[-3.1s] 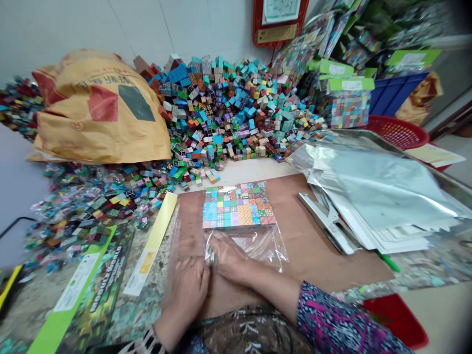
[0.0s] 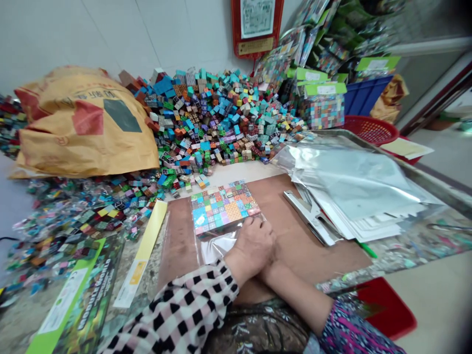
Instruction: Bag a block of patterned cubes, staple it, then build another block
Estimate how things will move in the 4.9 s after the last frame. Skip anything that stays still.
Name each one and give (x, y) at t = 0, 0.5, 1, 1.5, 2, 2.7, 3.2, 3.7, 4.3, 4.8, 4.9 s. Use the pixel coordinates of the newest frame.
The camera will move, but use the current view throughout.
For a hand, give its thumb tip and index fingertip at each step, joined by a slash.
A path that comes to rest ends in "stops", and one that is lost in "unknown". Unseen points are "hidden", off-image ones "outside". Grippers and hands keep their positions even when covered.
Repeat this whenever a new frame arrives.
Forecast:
clear bag with block of patterned cubes: hidden (225, 212) (225, 213) (227, 215) (215, 200) (220, 215) (213, 193) (219, 202) (223, 209) stops

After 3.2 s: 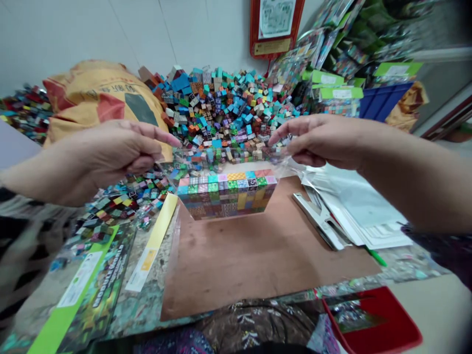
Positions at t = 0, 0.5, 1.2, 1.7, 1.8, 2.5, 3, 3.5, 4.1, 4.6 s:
clear bag with block of patterned cubes: (226, 189) (231, 198) (234, 205) stops
bunch of small clear toy packets: hidden hidden hidden hidden hidden hidden hidden hidden (111, 246) (133, 235)
left hand: (170, 157)/(182, 151) (186, 167)/(190, 174) (163, 170)/(180, 184) (170, 254)/(177, 250) (150, 254)/(159, 250) (142, 264)/(150, 258) (82, 254)/(66, 254) (77, 253)/(76, 252) (112, 241)/(107, 235) (141, 232)/(134, 226)
right hand: (274, 156)/(263, 151) (275, 160)/(268, 158) (278, 183)/(274, 143) (275, 254)/(278, 255) (268, 267)/(268, 268) (174, 266)/(166, 253) (147, 240)/(143, 221) (138, 235)/(135, 214) (137, 229)/(144, 219) (143, 249)/(146, 219)

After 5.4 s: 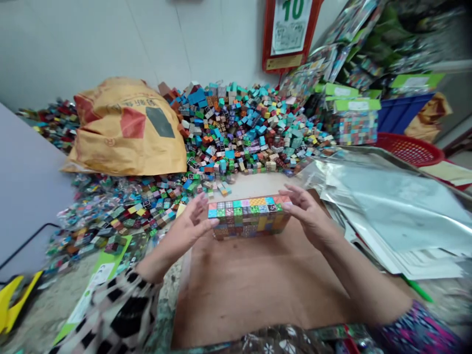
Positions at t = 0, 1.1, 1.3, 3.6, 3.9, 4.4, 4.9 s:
clear bag with block of patterned cubes: (249, 213) (259, 215) (261, 215) (269, 222) stops
bunch of small clear toy packets: hidden hidden hidden (156, 247) (166, 246) (162, 260) (166, 256)
left hand: (216, 217)/(209, 195) (225, 181)/(227, 193) (226, 181)/(227, 195) (204, 234)/(202, 210) (156, 248)/(155, 241) (158, 260)/(159, 260) (75, 240)/(59, 238)
right hand: (281, 204)/(284, 189) (324, 220)/(317, 210) (322, 219)/(314, 211) (226, 275)/(210, 273) (179, 252)/(175, 234) (162, 273)/(156, 256) (167, 260)/(162, 257)

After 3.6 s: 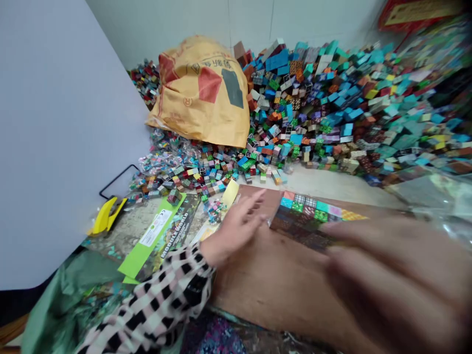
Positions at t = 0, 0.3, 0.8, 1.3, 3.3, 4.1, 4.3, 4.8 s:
bunch of small clear toy packets: (215, 210) (216, 211) (209, 222) (214, 219) (216, 213) (245, 242) (256, 252) (268, 257)
left hand: (263, 214)/(265, 189) (206, 209)/(206, 203) (207, 220)/(207, 221) (146, 181)/(136, 175) unknown
right hand: (317, 278)/(290, 265) (227, 221)/(224, 203) (207, 232)/(204, 216) (213, 223)/(209, 219) (212, 218)/(210, 211) (244, 243)/(242, 228) (263, 266)/(260, 237) (290, 283)/(281, 275)

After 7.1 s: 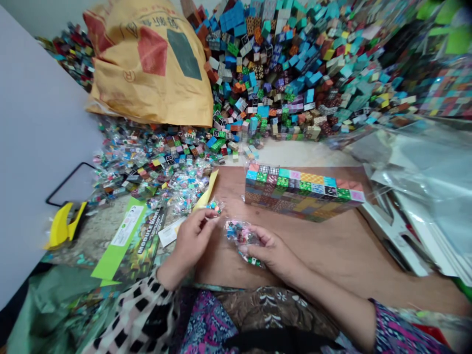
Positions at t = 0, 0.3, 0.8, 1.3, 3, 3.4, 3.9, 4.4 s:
bunch of small clear toy packets: (244, 241) (246, 238) (248, 235) (240, 253) (348, 83) (314, 126) (291, 149) (288, 165)
left hand: (219, 220)/(221, 218) (217, 214)/(213, 213) (218, 229)/(215, 218) (178, 199)/(176, 202) (263, 155)/(249, 165) (265, 156)/(253, 174) (256, 161)/(262, 175) (262, 159)/(267, 168)
right hand: (240, 252)/(237, 235) (248, 249)/(240, 231) (252, 242)/(247, 228) (244, 274)/(245, 254) (346, 76)/(319, 104) (334, 136)/(327, 133) (303, 161)/(283, 160) (279, 162)/(266, 156)

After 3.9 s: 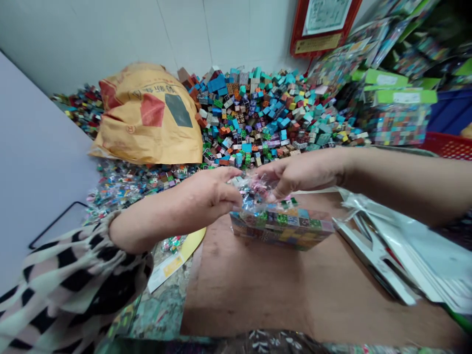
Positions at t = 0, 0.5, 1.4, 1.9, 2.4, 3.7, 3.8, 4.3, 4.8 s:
bunch of small clear toy packets: (261, 192) (266, 201) (265, 206) stops
small clear packets of colorful toy pieces: hidden hidden hidden (179, 237) (176, 242) (168, 246) (167, 250) stops
left hand: (234, 203)/(240, 215) (238, 201)/(243, 209) (223, 199)/(233, 181) (178, 246)/(175, 234) (177, 246)/(175, 235) (175, 248)/(161, 231) (174, 252)/(161, 233) (171, 251)/(162, 242) (169, 251)/(161, 249)
right hand: (270, 203)/(255, 202) (257, 199)/(247, 192) unknown

